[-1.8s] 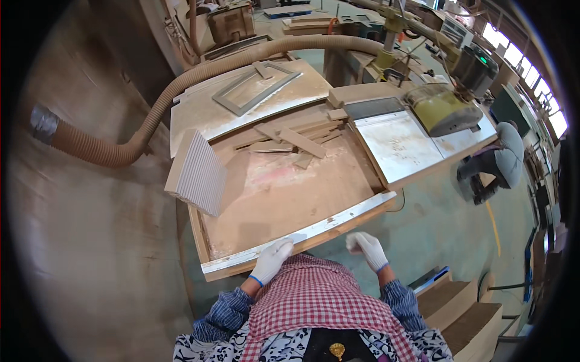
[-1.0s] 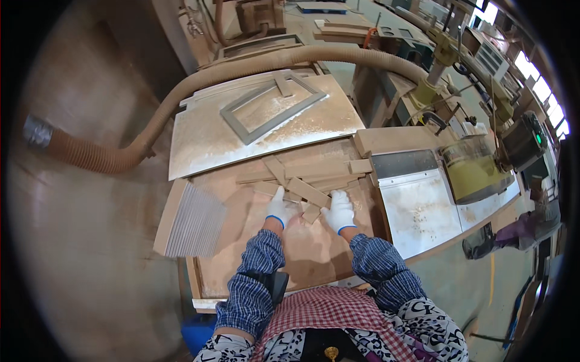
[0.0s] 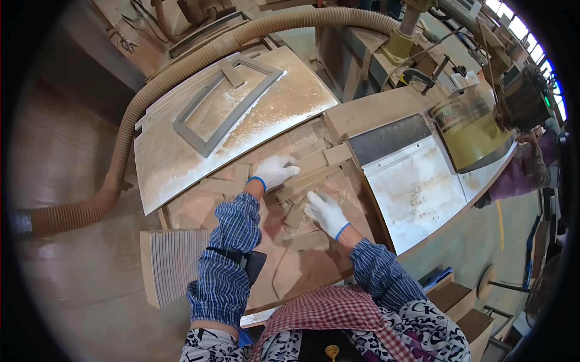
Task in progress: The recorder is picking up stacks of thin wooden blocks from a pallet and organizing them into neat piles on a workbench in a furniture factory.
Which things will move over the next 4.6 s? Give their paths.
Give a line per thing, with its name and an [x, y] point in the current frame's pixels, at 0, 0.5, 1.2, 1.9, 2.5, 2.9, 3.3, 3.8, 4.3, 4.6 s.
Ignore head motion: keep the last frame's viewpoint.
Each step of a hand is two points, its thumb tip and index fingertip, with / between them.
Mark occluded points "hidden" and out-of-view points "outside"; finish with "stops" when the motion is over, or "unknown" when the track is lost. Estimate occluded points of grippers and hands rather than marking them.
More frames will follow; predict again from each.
stack of thin white-edged wooden strips: hidden [301, 191] [317, 271] [316, 276] stops
bunch of thin wooden strips: hidden hidden [298, 180] [298, 180] [298, 180] [298, 180] [298, 180] [294, 179] [287, 210] [289, 203]
flat wooden strip: [306, 241] [306, 241] [306, 241] [306, 241] [311, 242] [318, 255] hidden hidden hidden hidden
left hand: [296, 171]/[293, 165] [309, 185]/[305, 186] [315, 278]/[317, 257] [289, 278]/[288, 267] [298, 275]/[297, 270] [307, 269]/[302, 267] [287, 191]/[280, 181] [289, 185]/[284, 184] [284, 217]/[283, 210] [290, 224]/[274, 215]
right hand: [309, 197]/[312, 193] [308, 188]/[305, 188] [357, 256]/[357, 252] [344, 252]/[340, 242] [339, 232]/[336, 219] [335, 249]/[336, 245] [319, 189]/[317, 192] [302, 186]/[302, 185] [292, 218]/[288, 214] [310, 215]/[311, 207]

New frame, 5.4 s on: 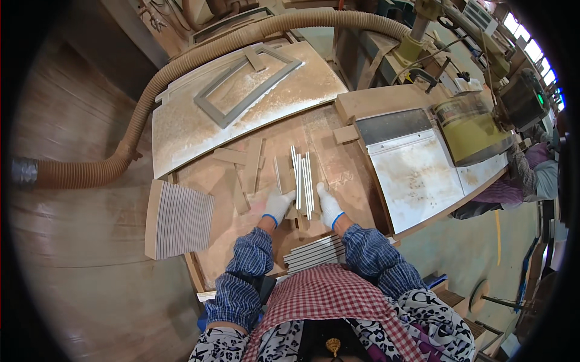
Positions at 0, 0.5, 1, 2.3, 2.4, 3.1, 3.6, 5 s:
stack of thin white-edged wooden strips: [314, 254] [314, 254] [314, 254] [314, 254] [314, 254] [316, 241] [315, 241] [309, 238]
bunch of thin wooden strips: [303, 183] [307, 181] [309, 180] [314, 224] [311, 226] hidden hidden hidden
left hand: [299, 190]/[298, 187] [302, 191]/[299, 182] [299, 193]/[294, 185] [269, 234]/[258, 227] [269, 234]/[258, 228] [310, 227]/[305, 215] [312, 227]/[306, 211] [263, 216]/[265, 216]
right hand: [320, 183]/[308, 189] [314, 177]/[319, 175] [304, 183]/[317, 176] [325, 225]/[314, 218] [320, 227]/[309, 220] [320, 193]/[311, 180] [314, 200]/[309, 185] [315, 207]/[313, 204]

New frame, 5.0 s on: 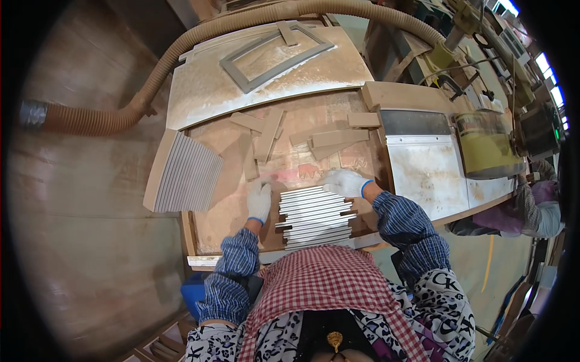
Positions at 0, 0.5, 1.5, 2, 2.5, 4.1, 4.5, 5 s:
small bundle of wooden strips: [263, 135] [263, 135] [263, 135] [263, 135] [265, 130] [244, 158] [252, 154] [248, 154]
left hand: [272, 188]/[274, 188] [316, 145]/[312, 138] [305, 185]/[307, 181] [275, 171]/[273, 167] [276, 154]/[261, 141] [233, 176]/[239, 172] [250, 160]/[244, 163] [252, 162]/[246, 165]
right hand: [326, 188]/[324, 185] [346, 151]/[340, 157] [332, 152]/[328, 137] [322, 173]/[319, 170] [297, 154]/[297, 148] [261, 164]/[263, 173] [260, 164]/[261, 177] [259, 173]/[262, 181]

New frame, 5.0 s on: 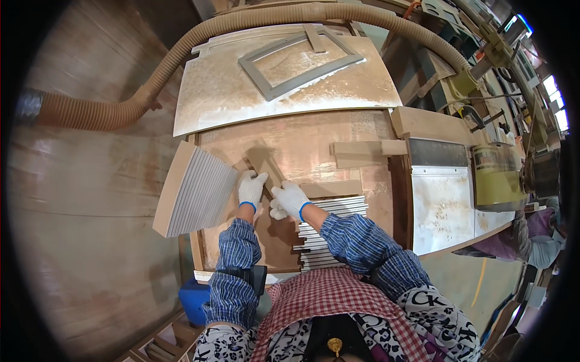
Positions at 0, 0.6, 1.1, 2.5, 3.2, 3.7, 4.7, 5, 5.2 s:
stack of thin white-edged wooden strips: [326, 235] [326, 235] [333, 231] [331, 232] [331, 228] [333, 223] stops
small bundle of wooden strips: [264, 168] [276, 151] [291, 156] [310, 164] [328, 166] hidden hidden hidden hidden
left hand: [266, 175]/[258, 177] [283, 170]/[270, 163] [290, 175]/[278, 161] [301, 185]/[286, 172] [312, 183]/[303, 169] [310, 179]/[313, 173] [299, 182]/[300, 174] [281, 196]/[283, 192] [298, 214]/[301, 206]
right hand: [274, 189]/[275, 196] [336, 191]/[335, 182] [333, 194]/[333, 194] [330, 188]/[329, 181] [347, 193]/[344, 188] [376, 185]/[368, 175] [361, 188]/[359, 177] [378, 200]/[369, 192] [370, 211]/[364, 204]

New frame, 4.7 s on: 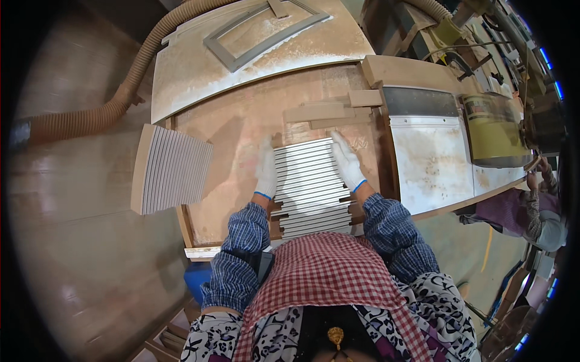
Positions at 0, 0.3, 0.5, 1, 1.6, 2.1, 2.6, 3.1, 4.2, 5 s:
stack of thin white-edged wooden strips: [310, 187] [306, 187] [309, 186] [307, 188] [312, 191] [299, 184] [282, 178] [317, 181] [199, 176] [190, 167]
left hand: [269, 149]/[271, 141] [256, 166]/[259, 163] [272, 182]/[277, 173] [269, 200]/[279, 191] [290, 157]/[289, 143] [276, 152]/[273, 145] [244, 170]/[242, 165] [303, 181]/[288, 156] [183, 180]/[175, 164] [182, 183]/[172, 167]
right hand: [335, 146]/[334, 135] [356, 157]/[348, 151] [350, 170]/[345, 163] [353, 183]/[351, 181] [340, 227]/[333, 233] [329, 210]/[335, 204] [326, 184]/[326, 173] [340, 185]/[339, 174] [233, 191]/[238, 178] [229, 187]/[234, 178]

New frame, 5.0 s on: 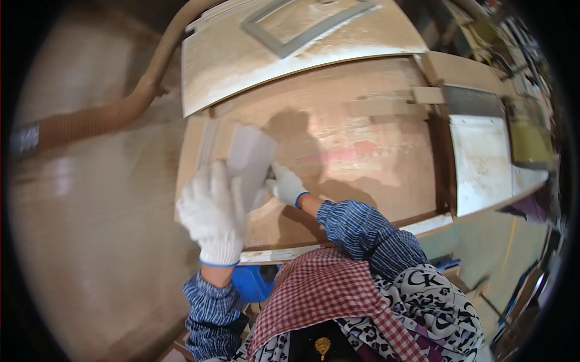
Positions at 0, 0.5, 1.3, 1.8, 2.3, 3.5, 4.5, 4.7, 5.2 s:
stack of thin white-edged wooden strips: [243, 163] [234, 187] [234, 187] [234, 187] [234, 187] [234, 187] [213, 178] [209, 182] [221, 196]
handful of white-edged wooden strips: [385, 108] [380, 99] [363, 158] [367, 173] [301, 176] [356, 198] [324, 238] stops
left hand: [232, 183]/[219, 164] [378, 108]/[368, 79] [352, 192]/[342, 151] [352, 198]/[351, 163] [298, 203]/[281, 171] [337, 208]/[332, 182] [172, 172]/[167, 151] [179, 176]/[181, 150] [226, 251]/[210, 220]
right hand: [272, 181]/[276, 170] [373, 170]/[369, 162] [358, 180]/[352, 175] [397, 193]/[407, 167] [373, 188]/[373, 158] [381, 219]/[375, 210] [210, 185]/[222, 194] [201, 188]/[223, 194] [367, 150]/[368, 143]

